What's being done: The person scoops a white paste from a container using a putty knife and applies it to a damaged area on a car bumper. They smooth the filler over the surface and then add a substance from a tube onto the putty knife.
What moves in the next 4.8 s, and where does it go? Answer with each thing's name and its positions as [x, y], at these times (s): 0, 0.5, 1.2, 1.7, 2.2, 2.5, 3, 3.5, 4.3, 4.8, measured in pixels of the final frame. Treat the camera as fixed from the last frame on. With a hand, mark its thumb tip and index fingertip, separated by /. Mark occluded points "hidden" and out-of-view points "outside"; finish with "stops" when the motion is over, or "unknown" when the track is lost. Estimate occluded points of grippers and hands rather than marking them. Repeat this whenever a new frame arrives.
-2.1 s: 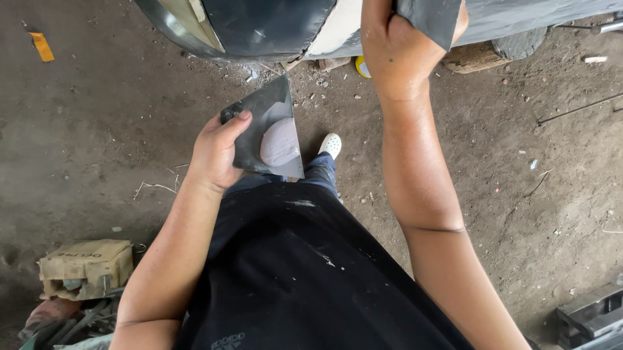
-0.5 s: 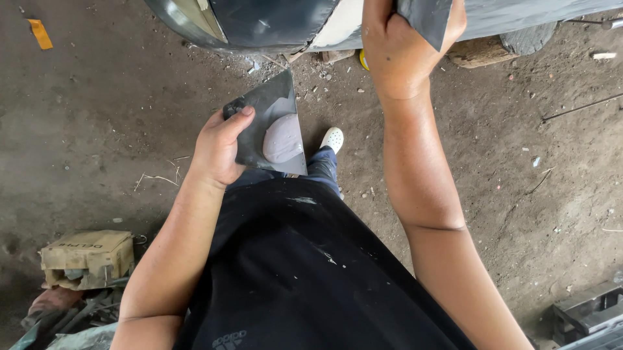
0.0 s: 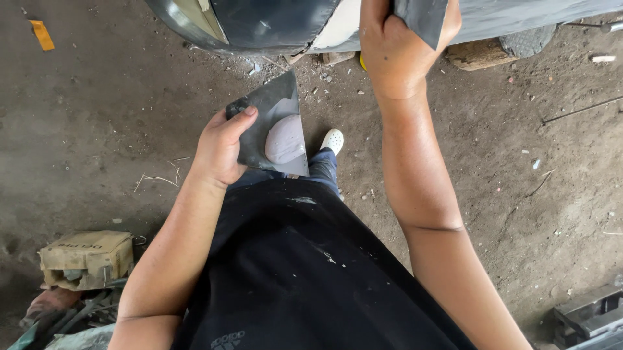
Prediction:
plain metal putty knife: [422, 17] [422, 21] [418, 25] [410, 29] [408, 32] [408, 35] [402, 35] [401, 35] [394, 35] [400, 47]
right hand: outside outside/[390, 7] outside/[384, 17] outside/[385, 11] outside/[379, 23] [376, 3]/[378, 29] [375, 3]/[378, 20] [370, 7]/[373, 27] [367, 3]/[373, 18] [370, 14]/[378, 18]

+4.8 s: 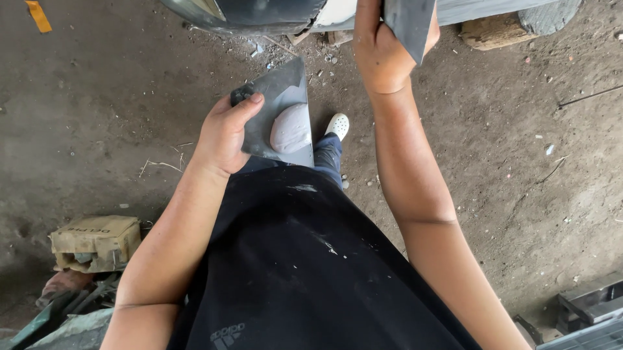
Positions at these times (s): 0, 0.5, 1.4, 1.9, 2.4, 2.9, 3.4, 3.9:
metal putty knife loaded with filler: [277, 115] [274, 117] [277, 120] [278, 119] [277, 116] [282, 119] [325, 127] [353, 132]
plain metal putty knife: [409, 23] [396, 22] [388, 28] [382, 26] [387, 19] [393, 28] [260, 73] [49, 221]
left hand: [257, 96]/[269, 90] [255, 98]/[267, 93] [257, 100]/[269, 94] [257, 100]/[269, 93] [258, 99]/[270, 94] [262, 100]/[272, 94] [307, 92]/[307, 94] [351, 112]/[356, 116]
right hand: outside outside outside outside outside [362, 10]/[370, 1] [250, 122]/[248, 110] [98, 255]/[84, 250]

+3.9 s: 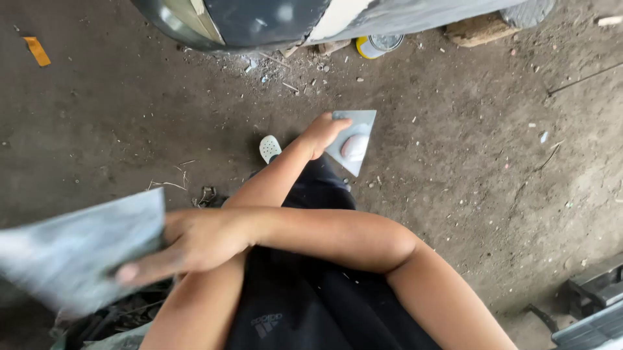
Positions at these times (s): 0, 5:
metal putty knife loaded with filler: [352, 139] [278, 98]
plain metal putty knife: [86, 251] [351, 36]
left hand: [350, 120]/[354, 124] [269, 88]/[273, 85]
right hand: [133, 279]/[117, 275] [321, 12]/[331, 17]

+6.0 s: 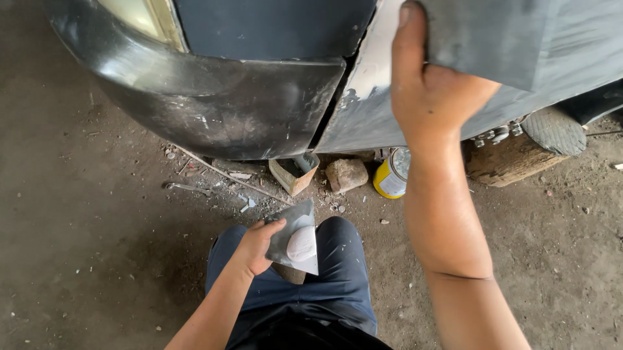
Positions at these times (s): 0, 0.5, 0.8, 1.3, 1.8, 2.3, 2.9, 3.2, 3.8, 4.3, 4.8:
metal putty knife loaded with filler: [294, 238] [294, 239] [295, 239] [293, 241] [293, 239] [294, 242] [294, 242] [290, 244] [291, 253] [315, 292] hidden
plain metal putty knife: [485, 37] [487, 28] [482, 36] [463, 55] [442, 62] [450, 65] [431, 77] [409, 88] [445, 139] [556, 202] outside
left hand: [281, 220]/[285, 221] [281, 222]/[286, 221] [282, 222]/[288, 220] [280, 223]/[285, 222] [280, 223]/[286, 222] [281, 225]/[285, 223] [279, 227]/[284, 224] [276, 228]/[279, 226] [284, 234]/[292, 236] [267, 216]/[303, 214] unknown
right hand: [410, 8]/outside outside [410, 2]/outside [399, 26]/[424, 17] [382, 40]/[408, 30] [392, 35]/[414, 30] [377, 56]/[400, 48] [367, 86]/[399, 69] [417, 135]/[425, 118] [541, 231]/[570, 212] outside

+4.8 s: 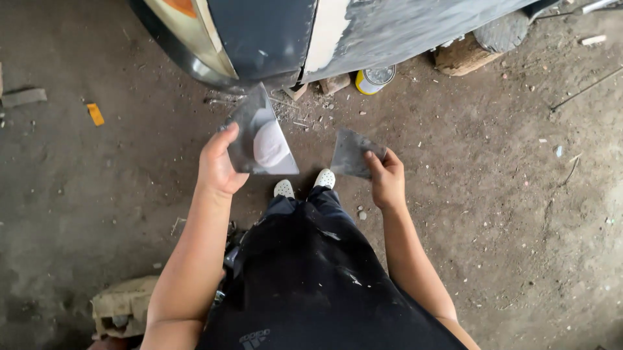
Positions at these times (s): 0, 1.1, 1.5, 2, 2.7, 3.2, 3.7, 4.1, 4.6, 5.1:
metal putty knife loaded with filler: [261, 136] [346, 150] [469, 162] outside outside outside outside outside outside outside
plain metal putty knife: [356, 155] [376, 207] [461, 190] outside outside outside outside outside outside outside
left hand: [234, 126]/[253, 114] [330, 144]/[332, 159] [461, 173]/[470, 155] [619, 123]/[617, 124] outside outside outside outside outside outside
right hand: [365, 154]/[366, 151] [388, 207]/[385, 189] [448, 201]/[456, 187] outside outside outside outside outside outside outside

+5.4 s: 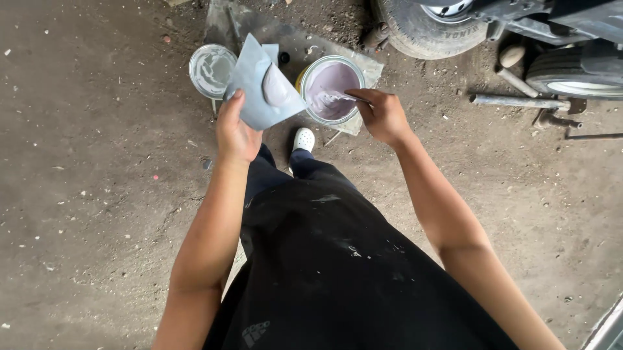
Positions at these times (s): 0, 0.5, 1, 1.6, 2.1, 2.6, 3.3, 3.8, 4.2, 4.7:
metal putty knife loaded with filler: [263, 87] [325, 84] [321, 111] [273, 125] [242, 137] [226, 104] [129, 96] [187, 119] [152, 110] [131, 110]
plain metal putty knife: [346, 97] [407, 123] [359, 137] [331, 118] [275, 126] [275, 124] [269, 91] [273, 82] [192, 113] [169, 151]
left hand: [236, 92]/[246, 76] [298, 69]/[303, 66] [300, 99]/[309, 89] [241, 115]/[248, 93] [206, 122]/[217, 99] [181, 94]/[196, 81] [69, 95]/[100, 69] [136, 105]/[158, 93] [141, 134]/[143, 100] [93, 109]/[109, 87]
right hand: [358, 104]/[348, 92] [408, 130]/[408, 122] [357, 154]/[360, 150] [342, 139]/[327, 132] [289, 148]/[274, 138] [290, 151]/[286, 119] [279, 110]/[273, 89] [280, 91]/[281, 63] [215, 153]/[174, 137] [194, 184]/[157, 175]

